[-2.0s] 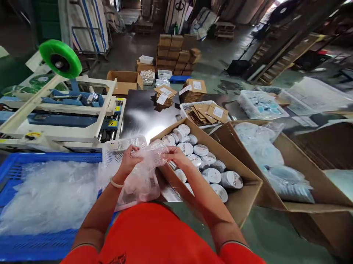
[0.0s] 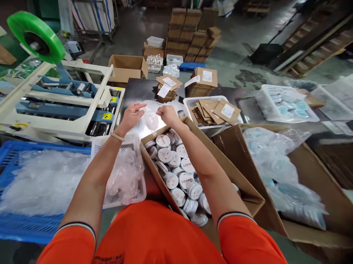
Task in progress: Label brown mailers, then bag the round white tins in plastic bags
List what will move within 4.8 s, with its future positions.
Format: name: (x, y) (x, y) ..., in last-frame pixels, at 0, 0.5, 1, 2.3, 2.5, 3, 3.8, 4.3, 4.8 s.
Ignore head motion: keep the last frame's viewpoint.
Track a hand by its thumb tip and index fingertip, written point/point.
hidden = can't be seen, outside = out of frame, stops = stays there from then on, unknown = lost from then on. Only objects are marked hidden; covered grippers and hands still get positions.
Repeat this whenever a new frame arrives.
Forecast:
round white tin: hidden hidden hidden (149, 129) (145, 124) (155, 125) (156, 125) hidden hidden
clear plastic bag: hidden (122, 164) (135, 167) (147, 134) (143, 129) (155, 124) (156, 123) hidden hidden
round white tin: hidden hidden hidden hidden hidden hidden hidden (174, 133) (148, 130)
clear plastic bag: hidden hidden hidden hidden hidden hidden (135, 155) (128, 147) (146, 135)
left hand: (144, 113)/(146, 107) (143, 175)/(138, 172) (138, 151)/(131, 152) unknown
right hand: (158, 113)/(158, 116) (151, 120)/(150, 116) (138, 163)/(140, 153) (150, 131)/(152, 126) (146, 130)/(147, 120) (158, 122)/(157, 119) (138, 151)/(142, 143) (164, 135)/(169, 134) (151, 131)/(150, 128)

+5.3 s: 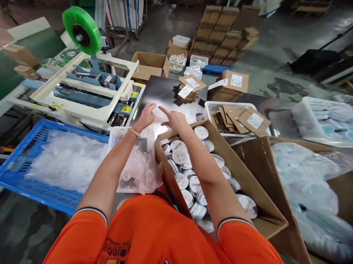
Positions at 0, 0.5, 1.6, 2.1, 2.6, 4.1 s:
round white tin: (158, 115) (168, 125) (173, 123) hidden hidden hidden
clear plastic bag: (158, 115) (167, 122) (173, 121) hidden hidden hidden
clear plastic bag: hidden hidden (157, 149) (158, 137) (162, 143) (170, 120)
left hand: (153, 113)/(158, 105) (151, 160)/(151, 158) (147, 144)/(144, 143) (143, 133)/(141, 141) (151, 149)/(156, 149) (95, 131)/(93, 130)
right hand: (164, 121)/(163, 110) (170, 124)/(166, 124) (163, 141)/(165, 144) (159, 148)/(161, 147) unknown

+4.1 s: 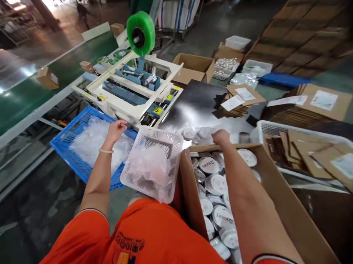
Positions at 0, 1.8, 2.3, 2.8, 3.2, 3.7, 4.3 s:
round white tin: hidden hidden (238, 184) (197, 150) (192, 121) (202, 132) hidden
clear plastic bag: hidden (197, 158) (181, 147) (196, 147) (188, 129) (205, 129) hidden
clear plastic bag: hidden hidden hidden hidden hidden (178, 170) (177, 148)
left hand: (128, 127)/(126, 125) (184, 157)/(181, 145) (186, 149)/(174, 147) (193, 151)/(193, 153) (182, 125)/(192, 121) (187, 178)/(187, 161) (173, 142)/(168, 144)
right hand: (208, 128)/(209, 131) (213, 155)/(204, 152) (235, 182)/(244, 179) (207, 159)/(205, 149) (193, 137)/(201, 116) (216, 125)/(211, 129) (188, 164)/(187, 160)

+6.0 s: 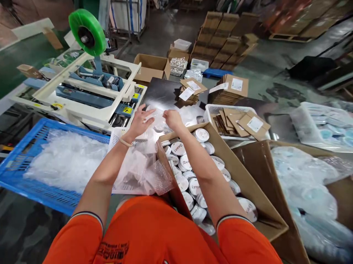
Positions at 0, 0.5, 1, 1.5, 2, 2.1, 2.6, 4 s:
round white tin: hidden hidden (172, 162) (180, 141) (161, 144) (156, 145) (161, 141) hidden
clear plastic bag: hidden (160, 178) (160, 175) (147, 158) (143, 161) (143, 165) (144, 160) hidden
left hand: (151, 119)/(154, 114) (162, 173)/(161, 169) (164, 173)/(163, 172) (150, 157)/(154, 153) (153, 154)/(148, 152) (151, 156)/(148, 152) (143, 149)/(141, 149) (116, 159)/(114, 154)
right hand: (165, 117)/(162, 119) (171, 138)/(170, 140) (170, 164)/(176, 166) (182, 148)/(180, 139) (164, 150)/(161, 144) (160, 150)/(158, 144) (163, 146)/(161, 141) unknown

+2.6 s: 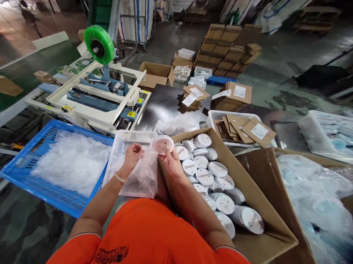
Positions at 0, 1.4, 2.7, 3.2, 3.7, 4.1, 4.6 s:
round white tin: hidden hidden hidden (179, 153) (158, 148) (150, 127) hidden
clear plastic bag: hidden hidden (156, 157) (154, 159) (155, 152) (149, 130) hidden
left hand: (145, 152)/(143, 152) (118, 161)/(117, 156) (156, 152)/(150, 149) (146, 156)/(149, 154) (147, 154)/(156, 142) (144, 124)/(152, 118) (153, 154)/(153, 148)

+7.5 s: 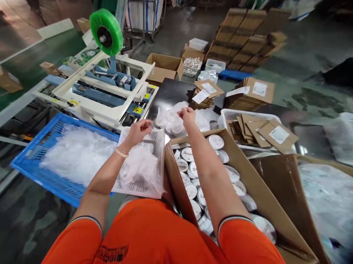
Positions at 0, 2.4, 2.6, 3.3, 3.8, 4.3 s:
round white tin: hidden (195, 156) (192, 155) (177, 155) (164, 144) (164, 129)
clear plastic bag: hidden (171, 149) (171, 150) (167, 160) (161, 145) (163, 129)
left hand: (151, 128)/(153, 124) (173, 161)/(171, 159) (170, 162)/(169, 162) (168, 153)/(166, 151) (153, 145)/(163, 138) unknown

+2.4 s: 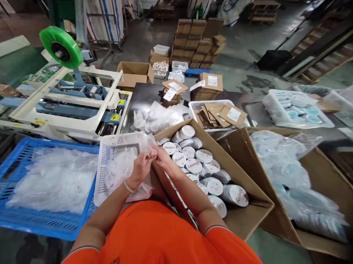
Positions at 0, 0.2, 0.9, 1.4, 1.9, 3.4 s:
round white tin: (169, 148) (168, 148) (151, 151) (139, 144) (138, 130) hidden
clear plastic bag: (148, 147) (148, 148) (145, 158) (138, 145) (139, 130) hidden
left hand: (151, 157)/(150, 156) (150, 159)/(149, 159) (145, 151)/(143, 150) (131, 147)/(139, 139) unknown

